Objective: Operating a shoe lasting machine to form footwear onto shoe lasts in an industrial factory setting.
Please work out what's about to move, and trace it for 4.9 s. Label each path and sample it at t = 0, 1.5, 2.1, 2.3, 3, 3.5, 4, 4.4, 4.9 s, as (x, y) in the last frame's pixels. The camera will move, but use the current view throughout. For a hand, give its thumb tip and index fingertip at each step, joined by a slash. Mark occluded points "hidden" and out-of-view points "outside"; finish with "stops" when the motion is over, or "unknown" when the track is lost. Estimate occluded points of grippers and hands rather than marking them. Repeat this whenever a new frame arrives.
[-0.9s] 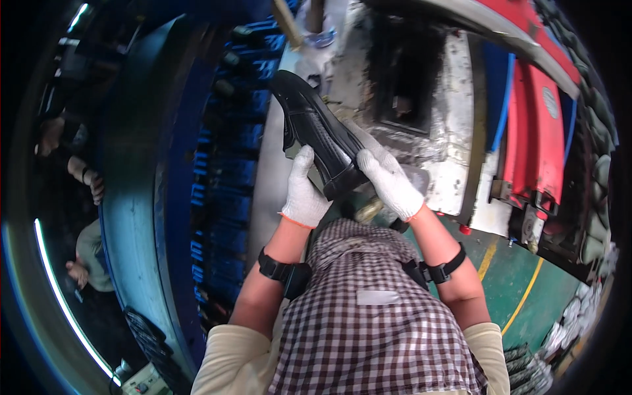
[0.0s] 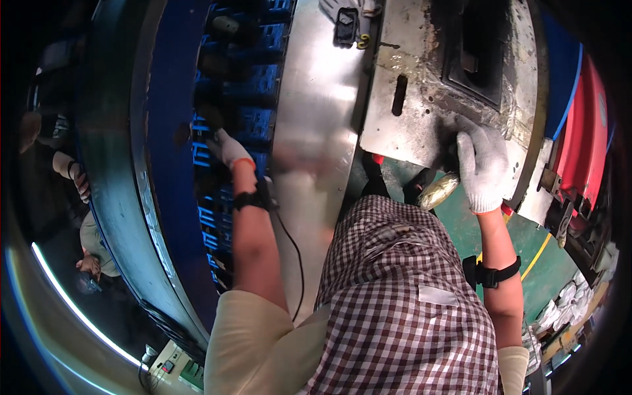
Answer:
red press lid with handle: hidden hidden hidden (574, 64) (505, 44) (531, 46) (519, 38) stops
metal locking latch with gold handle: (441, 186) (441, 186) (441, 186) (441, 186) (497, 206) (565, 257) stops
metal locking latch with gold handle: (565, 222) (565, 222) (565, 222) (565, 222) (565, 222) (568, 234) (557, 227) (567, 251) (569, 268)
right hand: (463, 135)/(462, 119) (469, 45)/(497, 21) (515, 105)/(521, 89) (487, 189)/(487, 193) (428, 168)/(404, 167) (555, 221)/(558, 214) (545, 235)/(547, 229) (548, 238)/(546, 231) (559, 132)/(576, 120)

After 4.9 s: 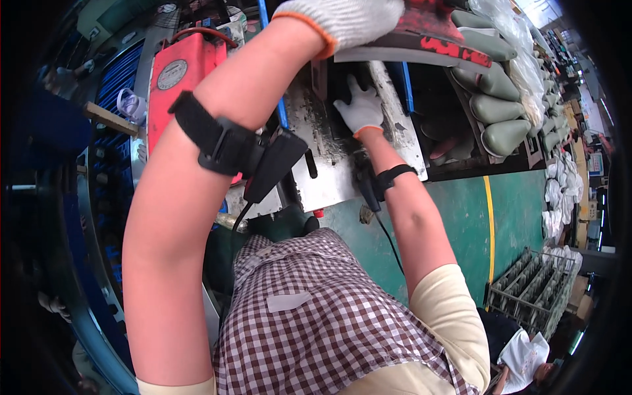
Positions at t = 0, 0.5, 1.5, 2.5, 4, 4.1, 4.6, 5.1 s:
black leather shoe on last: (354, 87) (317, 142) (252, 220) (245, 233) (212, 236) (204, 235) (168, 256) (161, 273)
red press lid with handle: (434, 35) (387, 12) stops
left hand: outside (225, 79)/(234, 71) (199, 207)/(188, 191) (190, 228)/(175, 212) (158, 224)/(150, 217) (149, 228)/(149, 220) (152, 262)/(167, 243) (150, 269)/(152, 269)
right hand: (338, 105)/(352, 77) (361, 154)/(337, 147) (303, 203)/(286, 210) (300, 210)/(281, 215) (247, 203)/(224, 240) (230, 201)/(209, 238) (167, 247)/(181, 268) (226, 225)/(209, 213)

